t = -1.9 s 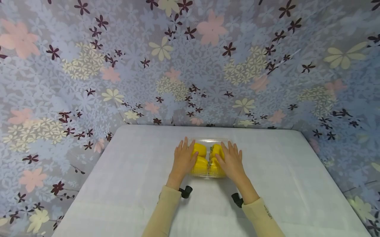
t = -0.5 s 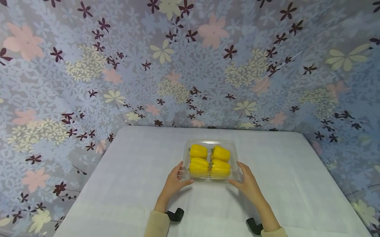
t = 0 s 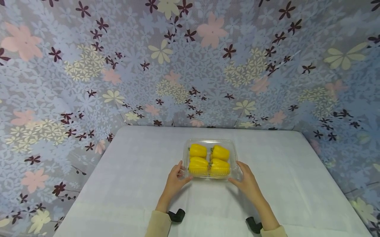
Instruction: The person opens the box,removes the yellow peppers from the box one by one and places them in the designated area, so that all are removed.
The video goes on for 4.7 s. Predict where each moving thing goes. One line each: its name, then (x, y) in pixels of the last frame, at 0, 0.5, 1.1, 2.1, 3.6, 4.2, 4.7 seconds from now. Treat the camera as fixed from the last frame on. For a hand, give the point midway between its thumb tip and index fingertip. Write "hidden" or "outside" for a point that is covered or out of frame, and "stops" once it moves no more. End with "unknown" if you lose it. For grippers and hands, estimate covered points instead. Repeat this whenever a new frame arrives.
left hand: (192, 167) (191, 169) (190, 168) (189, 164) (189, 156) stops
right hand: (237, 168) (236, 168) (236, 166) (238, 165) (237, 127) (233, 126) (232, 130)

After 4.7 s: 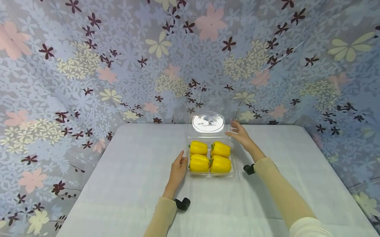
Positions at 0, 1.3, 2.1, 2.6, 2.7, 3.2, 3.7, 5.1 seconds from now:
yellow bell pepper: (221, 149) (221, 149) (221, 149) (222, 149) (222, 149) (220, 148) (220, 148) (243, 140)
right hand: (233, 126) (235, 129) (223, 146) (225, 148) (224, 148) (224, 148) (224, 148) (248, 140)

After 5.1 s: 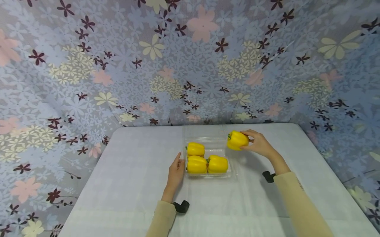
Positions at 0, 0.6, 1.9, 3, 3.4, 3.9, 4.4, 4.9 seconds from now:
yellow bell pepper: (238, 140) (248, 147) (249, 151) stops
yellow bell pepper: (217, 165) (217, 165) (217, 165) (217, 165) (217, 164) (216, 163) (222, 155) (236, 148)
right hand: (243, 139) (252, 146) (253, 145) (214, 159) (216, 161) (216, 160) (223, 151) (238, 144)

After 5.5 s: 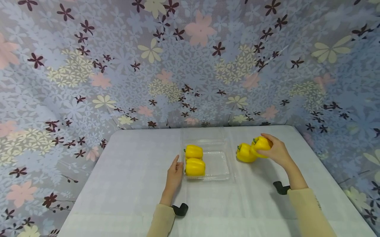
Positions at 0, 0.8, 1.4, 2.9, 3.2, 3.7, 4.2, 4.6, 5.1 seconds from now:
yellow bell pepper: (261, 147) (271, 157) stops
yellow bell pepper: (195, 167) (195, 167) (195, 167) (195, 167) (195, 167) (195, 167) (195, 167) (196, 166) (203, 160)
right hand: (263, 141) (272, 151) (271, 151) (211, 154) (198, 164) (195, 165) (195, 165) (197, 162) (203, 156)

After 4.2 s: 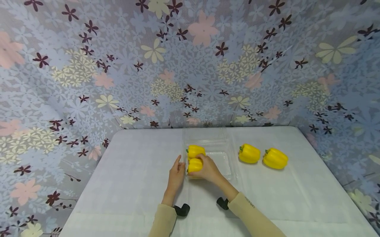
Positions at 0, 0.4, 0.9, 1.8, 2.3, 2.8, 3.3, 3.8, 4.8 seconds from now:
yellow bell pepper: (197, 167) (198, 166) (205, 160) (248, 156) (256, 168) (253, 173) stops
right hand: (197, 165) (199, 163) (206, 157) (249, 150) (258, 161) (255, 167) (255, 166) (241, 148) (197, 154)

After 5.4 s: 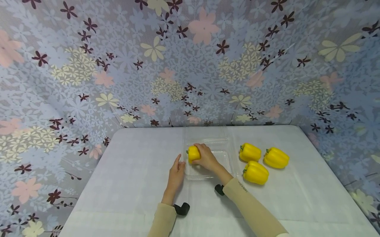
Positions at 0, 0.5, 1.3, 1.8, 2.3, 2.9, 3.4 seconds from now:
yellow bell pepper: (195, 154) (196, 154) (217, 147) (248, 148) (274, 158) (286, 178) (280, 181)
right hand: (197, 153) (198, 152) (220, 144) (251, 144) (278, 155) (290, 174) (283, 177)

